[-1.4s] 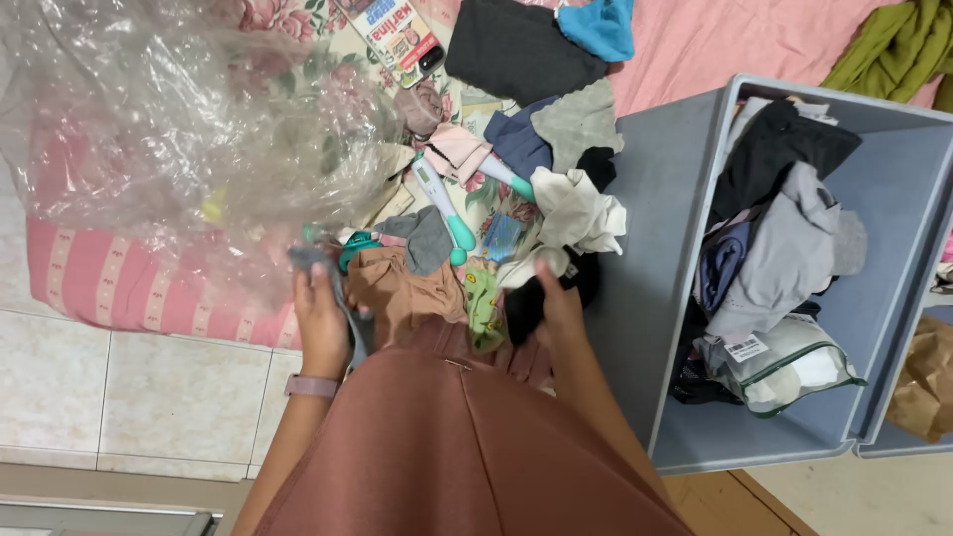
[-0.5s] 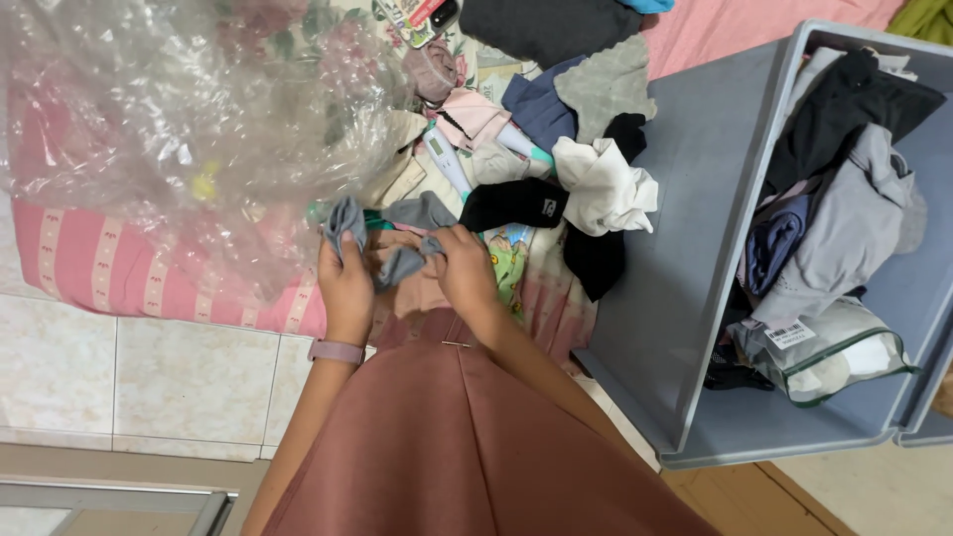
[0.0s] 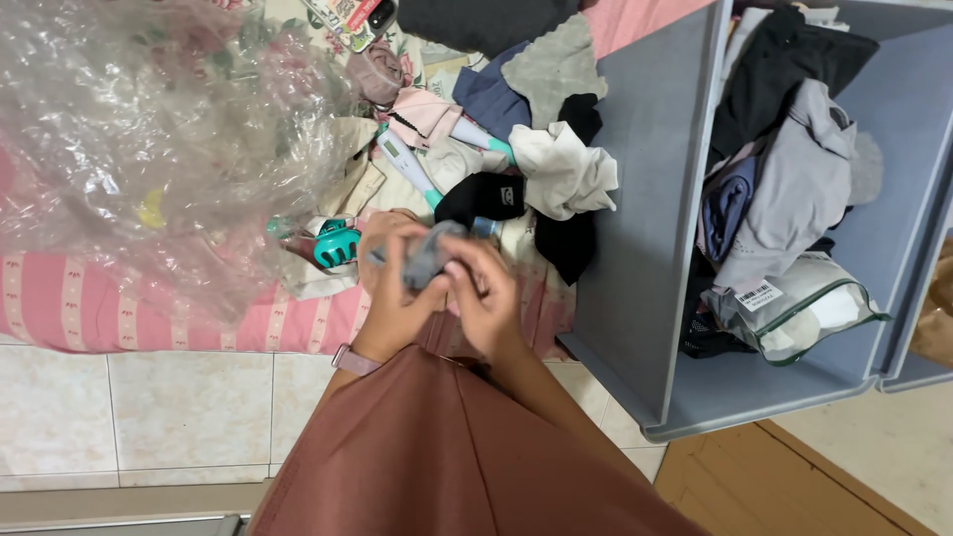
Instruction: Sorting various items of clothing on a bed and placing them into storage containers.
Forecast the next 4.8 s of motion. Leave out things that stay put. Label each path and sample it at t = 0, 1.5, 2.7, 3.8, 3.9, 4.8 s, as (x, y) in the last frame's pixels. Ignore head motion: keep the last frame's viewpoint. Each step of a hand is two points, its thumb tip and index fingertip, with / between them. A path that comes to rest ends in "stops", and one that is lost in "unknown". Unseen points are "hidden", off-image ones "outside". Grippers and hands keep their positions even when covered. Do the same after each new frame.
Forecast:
green avocado-print socks: (461, 280) (461, 280) (462, 299) outside outside outside
plain black sock: (566, 244) (372, 238) (430, 281) hidden hidden hidden
blue cartoon-print sock: hidden (408, 236) (416, 216) hidden hidden hidden
left hand: (446, 276)/(424, 235) (365, 262)/(359, 234) (416, 258)/(410, 258) (517, 437)/(524, 378) (527, 440)/(521, 365) outside
right hand: (446, 271)/(443, 263) (402, 274)/(401, 242) (451, 263)/(452, 248) (518, 408)/(517, 347) (552, 420)/(560, 345) outside

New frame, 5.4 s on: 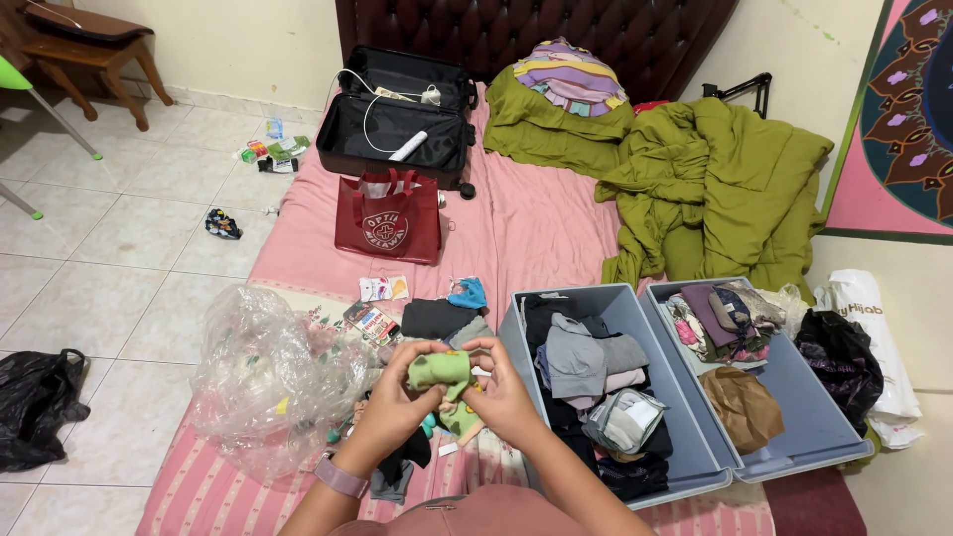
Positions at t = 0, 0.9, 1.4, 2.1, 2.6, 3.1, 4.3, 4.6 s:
green avocado-print socks: (444, 380) (425, 378) (437, 382) (620, 392) (773, 408) (733, 391) stops
left hand: (444, 388)/(446, 354) (419, 388)/(408, 370) (438, 383)/(446, 373) (599, 390)/(604, 388) (753, 401)/(741, 393) (667, 386)/(668, 384) (344, 393)/(338, 380) (380, 416)/(381, 405)
right hand: (458, 390)/(466, 348) (438, 409)/(448, 367) (423, 414)/(445, 349) (618, 409)/(621, 385) (762, 415)/(772, 411) (702, 389)/(700, 388) (389, 379)/(386, 365) (398, 382)/(411, 386)

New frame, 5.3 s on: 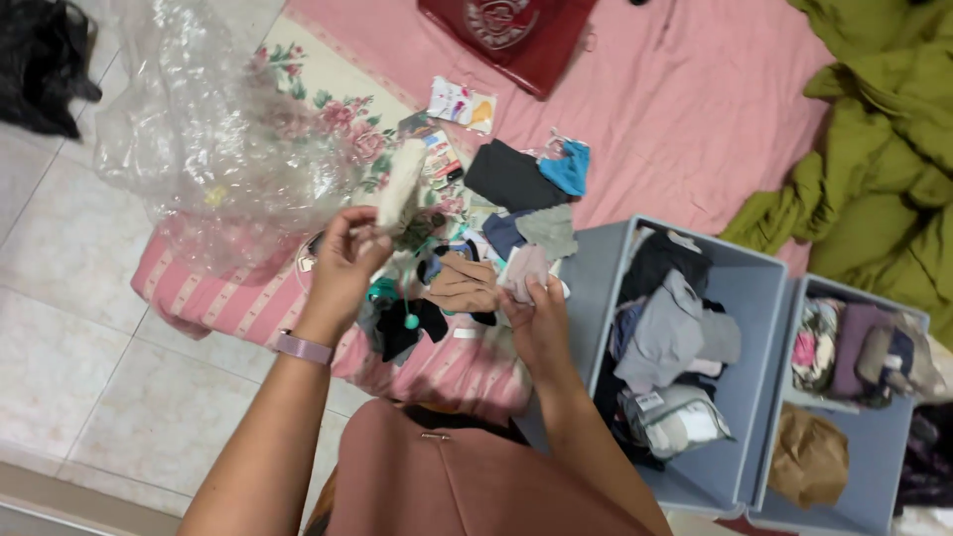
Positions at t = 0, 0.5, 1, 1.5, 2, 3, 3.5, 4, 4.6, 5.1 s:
rolled mauve socks: (523, 272) (661, 376) (867, 514) hidden hidden hidden hidden hidden hidden hidden
black sock with white logo: hidden hidden hidden hidden hidden hidden (470, 294) (509, 301) (478, 284) (452, 280)
plain black sock: (410, 323) (410, 323) (410, 323) (410, 323) (410, 323) (394, 258) (396, 260) (414, 290) (400, 294) (424, 291)
blue cartoon-print sock: (414, 246) (414, 246) (414, 246) (414, 246) (414, 246) (414, 246) (524, 259) (541, 271) (427, 251) (427, 251)
long cream cloth: (399, 186) (419, 219) stops
pale pink sock: hidden hidden hidden hidden hidden hidden (489, 271) (522, 272) (459, 250) (459, 250)
left hand: (388, 244)/(379, 217) (666, 383)/(653, 358) (873, 518)/(868, 497) (752, 440)/(748, 421) (485, 389)/(487, 378) (402, 289)/(403, 259) (416, 290)/(420, 273) (428, 289)/(421, 284) (412, 293)/(409, 291) (420, 292)/(412, 283)
right hand: (534, 277)/(535, 270) (677, 397)/(672, 368) (861, 530)/(866, 516) (816, 480)/(815, 468) (600, 398)/(596, 389) (468, 304)/(468, 283) (532, 278)/(521, 274) (501, 298)/(493, 290) (489, 300)/(482, 287) (442, 299)/(454, 277)

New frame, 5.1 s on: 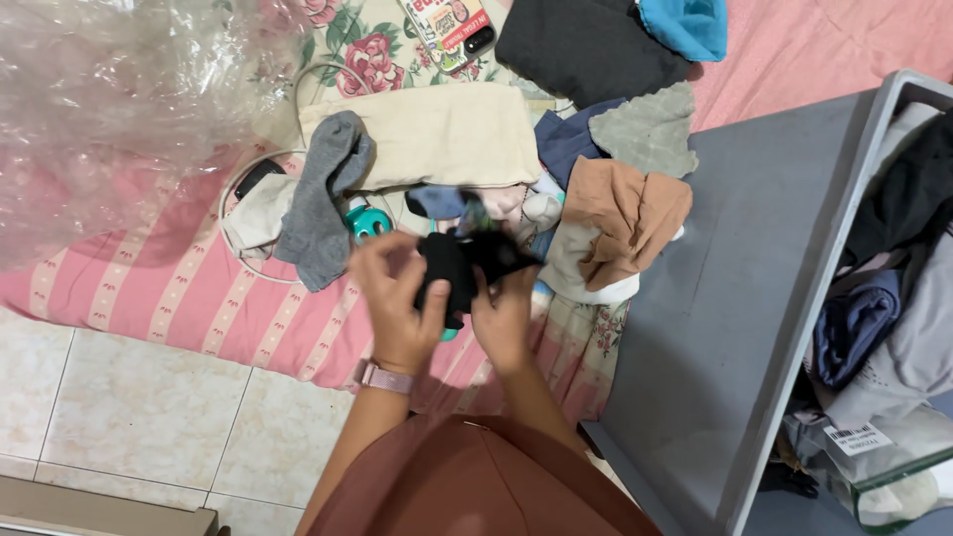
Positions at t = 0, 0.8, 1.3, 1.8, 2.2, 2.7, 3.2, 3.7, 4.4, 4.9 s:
gray sock: (323, 201) (459, 256) (493, 242) (493, 242) (493, 242) (458, 233) (437, 238) (376, 287) stops
white ankle sock: (259, 213) (259, 213) (259, 213) (277, 216) (476, 274) (431, 248) (404, 235) (364, 252) (425, 284) (432, 295)
white ankle sock with gray sole: (542, 213) (542, 213) (542, 213) (542, 213) (542, 213) (536, 220) (600, 254) (550, 276) (463, 265) (558, 275)
black sock with white logo: (494, 256) (476, 295) (448, 327) (448, 327) (448, 327) (458, 300) (440, 302) (440, 330) (440, 330) hidden
plain black sock: (444, 275) (388, 243) stops
left hand: (437, 275)/(422, 260) (450, 287)/(416, 228) (437, 178)/(419, 119) (283, 232)/(272, 227) (451, 273)/(442, 256) (442, 265)/(424, 239) (396, 256)/(409, 245) (342, 270)/(384, 276) (416, 327)/(401, 296) (444, 348)/(438, 342)
right hand: (472, 275)/(490, 238) (471, 300)/(478, 283) (468, 299)/(474, 286) (464, 307)/(472, 297) (467, 304)/(471, 290) (549, 245)/(558, 213) (655, 248)/(649, 218) (583, 260)/(569, 245) (491, 296)/(495, 274) (555, 272)/(579, 249)

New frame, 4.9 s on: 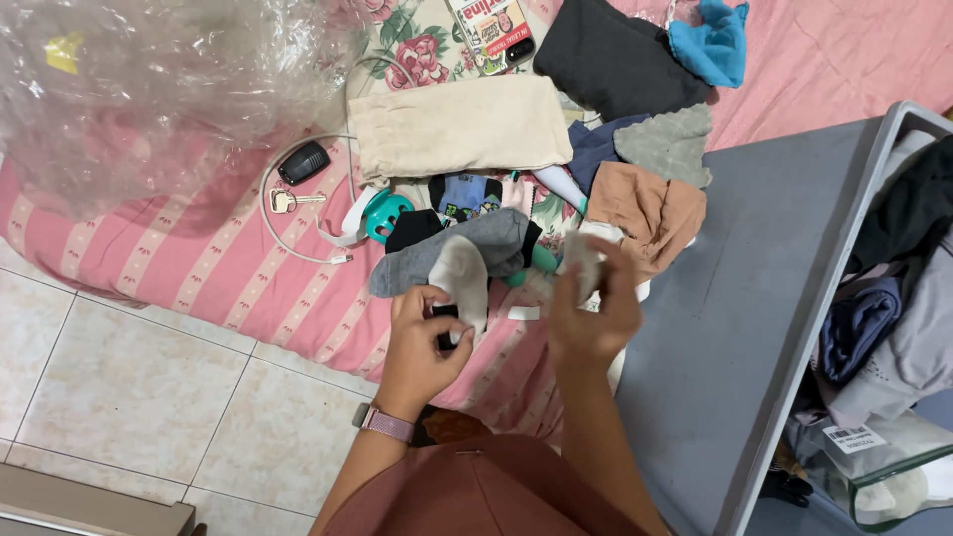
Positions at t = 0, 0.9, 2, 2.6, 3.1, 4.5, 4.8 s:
white ankle sock: (460, 280) (452, 299) (471, 298) outside hidden hidden hidden
white ankle sock with gray sole: (581, 268) (481, 276) (474, 301) outside outside hidden outside
left hand: (466, 333)/(463, 325) (433, 281)/(431, 273) (447, 304)/(459, 294) outside unknown
right hand: (584, 261)/(607, 242) (504, 294)/(509, 297) (490, 361)/(494, 336) outside unknown

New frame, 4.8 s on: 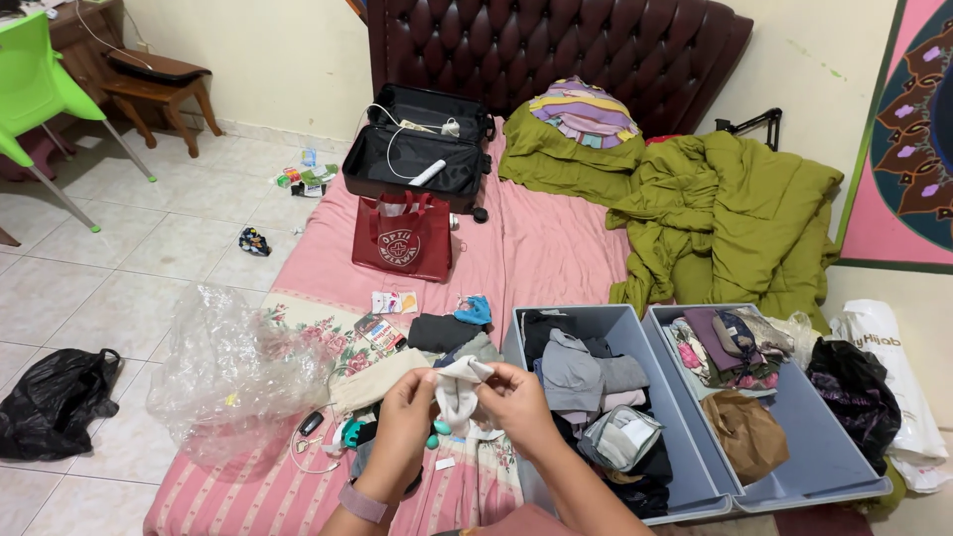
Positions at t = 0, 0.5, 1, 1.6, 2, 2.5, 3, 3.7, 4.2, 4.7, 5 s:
white ankle sock: (459, 393) (474, 395) (458, 386) (449, 394) (447, 397) (446, 445) (468, 452) (734, 454) (729, 416) hidden hidden
white ankle sock with gray sole: (459, 393) (474, 395) (458, 386) (449, 394) (447, 397) (446, 445) (468, 452) (734, 454) (729, 416) hidden hidden
left hand: (433, 376)/(448, 379) (454, 407)/(455, 394) (427, 388)/(435, 388) (431, 377)/(429, 392) (434, 378)/(445, 374) (440, 419)/(455, 423) (442, 400)/(457, 421) (718, 437)/(715, 436) (702, 420)/(697, 402) (620, 415)/(619, 405) (499, 445)/(496, 435)
right hand: (477, 387)/(469, 379) (482, 385)/(465, 369) (469, 378)/(473, 357) (468, 389)/(464, 381) (466, 387)/(457, 386) (451, 399)/(446, 400) (461, 469)/(460, 439) (755, 460)/(747, 451) (769, 427)/(771, 423) (654, 413)/(641, 409) (563, 420)/(551, 419)

